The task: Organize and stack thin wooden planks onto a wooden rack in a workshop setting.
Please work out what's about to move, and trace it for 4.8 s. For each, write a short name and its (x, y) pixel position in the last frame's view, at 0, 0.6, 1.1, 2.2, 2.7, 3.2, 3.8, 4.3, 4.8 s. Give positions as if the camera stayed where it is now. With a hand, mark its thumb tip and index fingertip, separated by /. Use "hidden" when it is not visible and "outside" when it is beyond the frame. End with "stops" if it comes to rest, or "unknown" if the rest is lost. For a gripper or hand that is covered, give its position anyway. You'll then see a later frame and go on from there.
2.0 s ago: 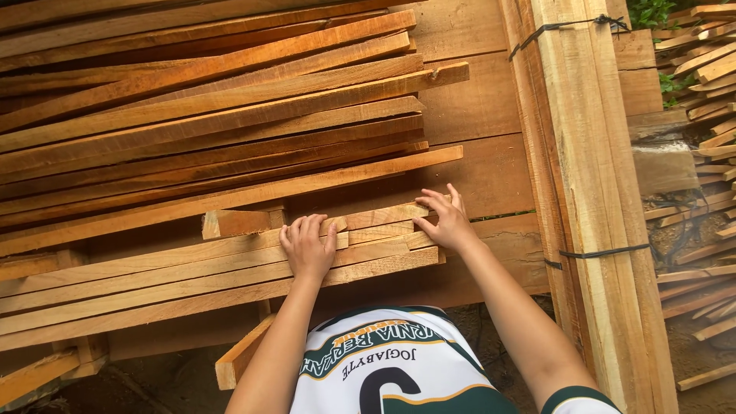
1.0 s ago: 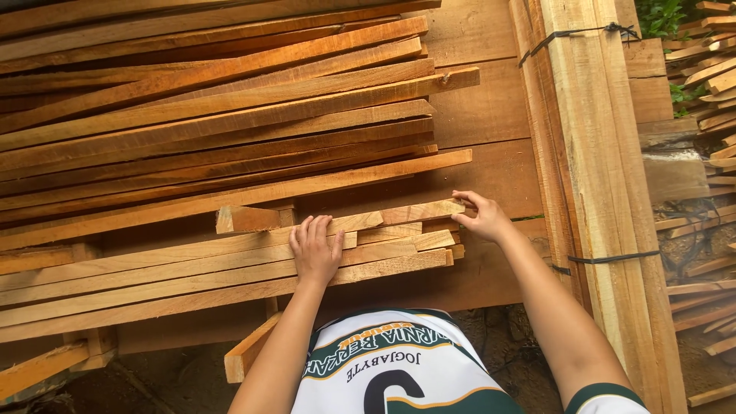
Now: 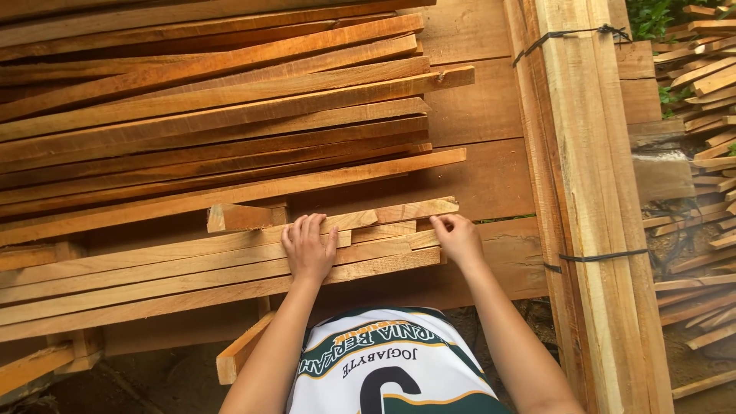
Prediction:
long pale wooden plank: (178, 268) (178, 268) (177, 272) (199, 263) stops
right hand: (434, 221)/(437, 223) (413, 231)/(416, 229) (422, 229)/(426, 226) (459, 181)/(440, 187) (455, 222)/(463, 225) (445, 230)/(446, 228) (465, 228)/(469, 225) (466, 177)/(445, 188) (494, 211)/(485, 223)

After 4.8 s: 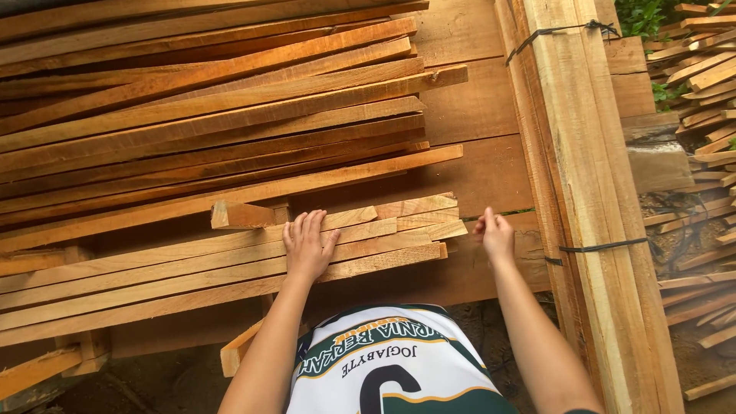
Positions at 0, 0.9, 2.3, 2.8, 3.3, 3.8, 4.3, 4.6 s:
long tan wooden plank: (224, 292) (234, 292) (237, 285) stops
left hand: (338, 232)/(325, 214) (340, 234)/(326, 214) (340, 226)/(324, 211) (340, 223)/(333, 214) (343, 218)/(339, 210) (354, 225)/(339, 204) (349, 237)/(326, 215) (352, 246)/(327, 220)
right hand: (489, 208)/(480, 221) (470, 243)/(472, 231) (442, 198)/(442, 201) (443, 199)/(442, 199) (357, 213)/(366, 203) (440, 248)/(449, 225) (460, 239)/(460, 223) (464, 211)/(458, 212)

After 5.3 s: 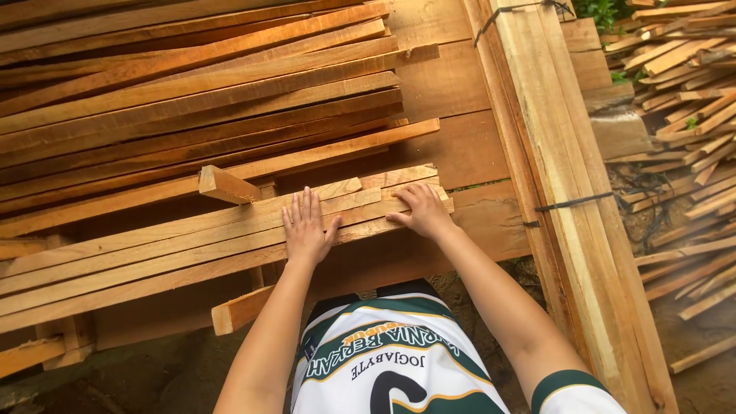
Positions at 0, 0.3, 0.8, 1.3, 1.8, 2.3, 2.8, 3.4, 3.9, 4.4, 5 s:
long pale wooden plank: (193, 240) (193, 240) (193, 240) (193, 240) (193, 240) (199, 243) (229, 233) (233, 230) (240, 230) (234, 234) (240, 238)
left hand: (340, 217)/(314, 195) (340, 222)/(313, 203) (339, 216)/(313, 200) (336, 211)/(313, 196) (336, 210)/(314, 196) (332, 206)/(314, 196) (331, 203)/(312, 193) (333, 195)/(316, 189) (337, 193)/(323, 190) (341, 191)/(325, 190) (363, 190)/(358, 184)
right hand: (389, 217)/(394, 195) (399, 217)/(405, 200) (430, 209)/(432, 192) (438, 163)/(433, 168) (423, 167)/(426, 154) (375, 196)/(377, 191) (422, 186)/(422, 179) (441, 176)/(440, 169) (480, 143)/(456, 152) (442, 152)/(433, 159) (443, 152)/(431, 159)

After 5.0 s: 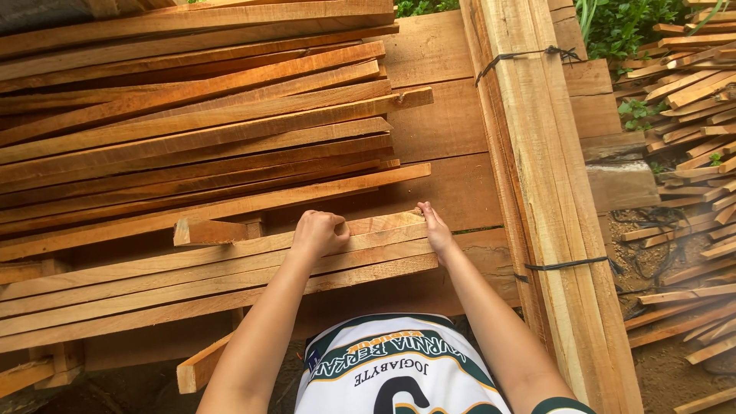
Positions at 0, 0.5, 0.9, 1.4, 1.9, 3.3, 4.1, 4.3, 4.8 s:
long pale wooden plank: (178, 260) (218, 248) (230, 244) (214, 246) stops
left hand: (346, 232)/(342, 224) (405, 219)/(400, 210) (424, 212)/(418, 217) (372, 228)/(358, 202) (340, 245)/(318, 225) (340, 250)/(323, 229) (339, 246)/(322, 226) (337, 244)/(322, 220) (226, 291)/(214, 261)
right hand: (428, 204)/(418, 205) (429, 202)/(413, 200) (431, 209)/(418, 208) (420, 202)/(412, 200) (424, 197)/(406, 193) (442, 206)/(424, 201) (437, 209)/(440, 205) (404, 212)/(410, 202) (266, 296)/(281, 262)

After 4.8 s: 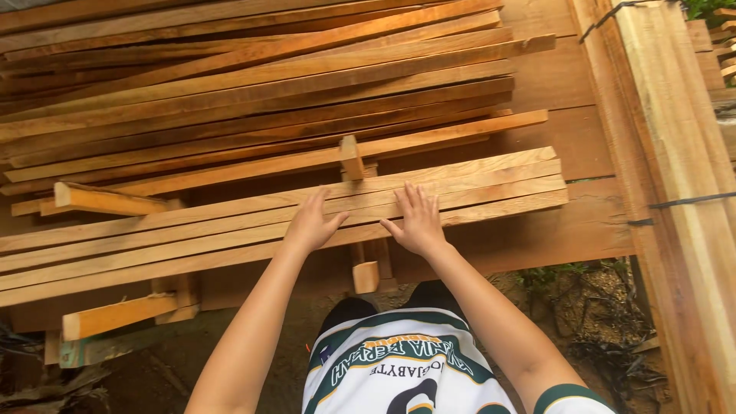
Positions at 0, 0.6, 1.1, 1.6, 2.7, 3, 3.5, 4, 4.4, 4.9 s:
long pale wooden plank: (282, 200) (282, 200) (282, 200) (282, 200) (282, 200) (282, 200) (282, 200) (282, 200) (282, 200) (252, 224)
left hand: (346, 215)/(330, 190) (293, 261)/(272, 215) (292, 262)/(270, 218) (233, 272)/(218, 225) (224, 254)/(231, 228) (225, 250)/(235, 227) (252, 267)/(235, 224) (134, 230)/(143, 211) (54, 278)/(110, 281) unknown
right hand: (382, 222)/(396, 192) (376, 231)/(394, 196) (356, 212)/(373, 189) (257, 267)/(262, 215) (277, 264)/(261, 218) (256, 267)/(254, 217) (257, 264)/(260, 216) (185, 252)/(178, 237) (101, 244)/(124, 212) (64, 213)/(124, 219)

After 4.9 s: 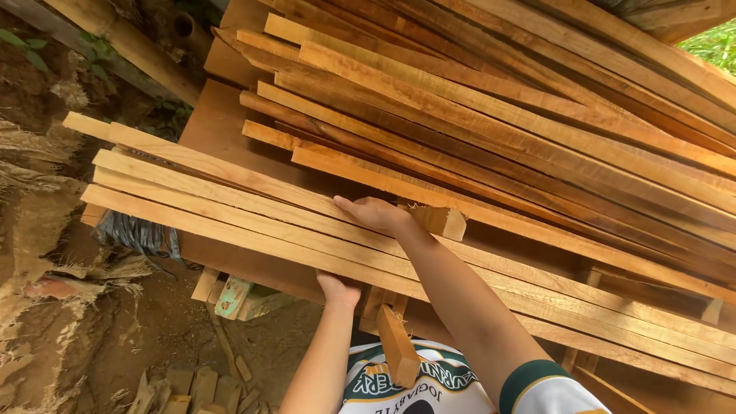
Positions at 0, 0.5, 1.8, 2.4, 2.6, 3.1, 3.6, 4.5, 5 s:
right hand: (333, 196)/(350, 211) (324, 197)/(346, 214) (361, 208)/(373, 209) (369, 210)/(368, 211) (372, 209)/(368, 210) (367, 209)/(364, 210) (367, 212)/(373, 212) (360, 207)/(354, 214) (342, 199)/(340, 204)

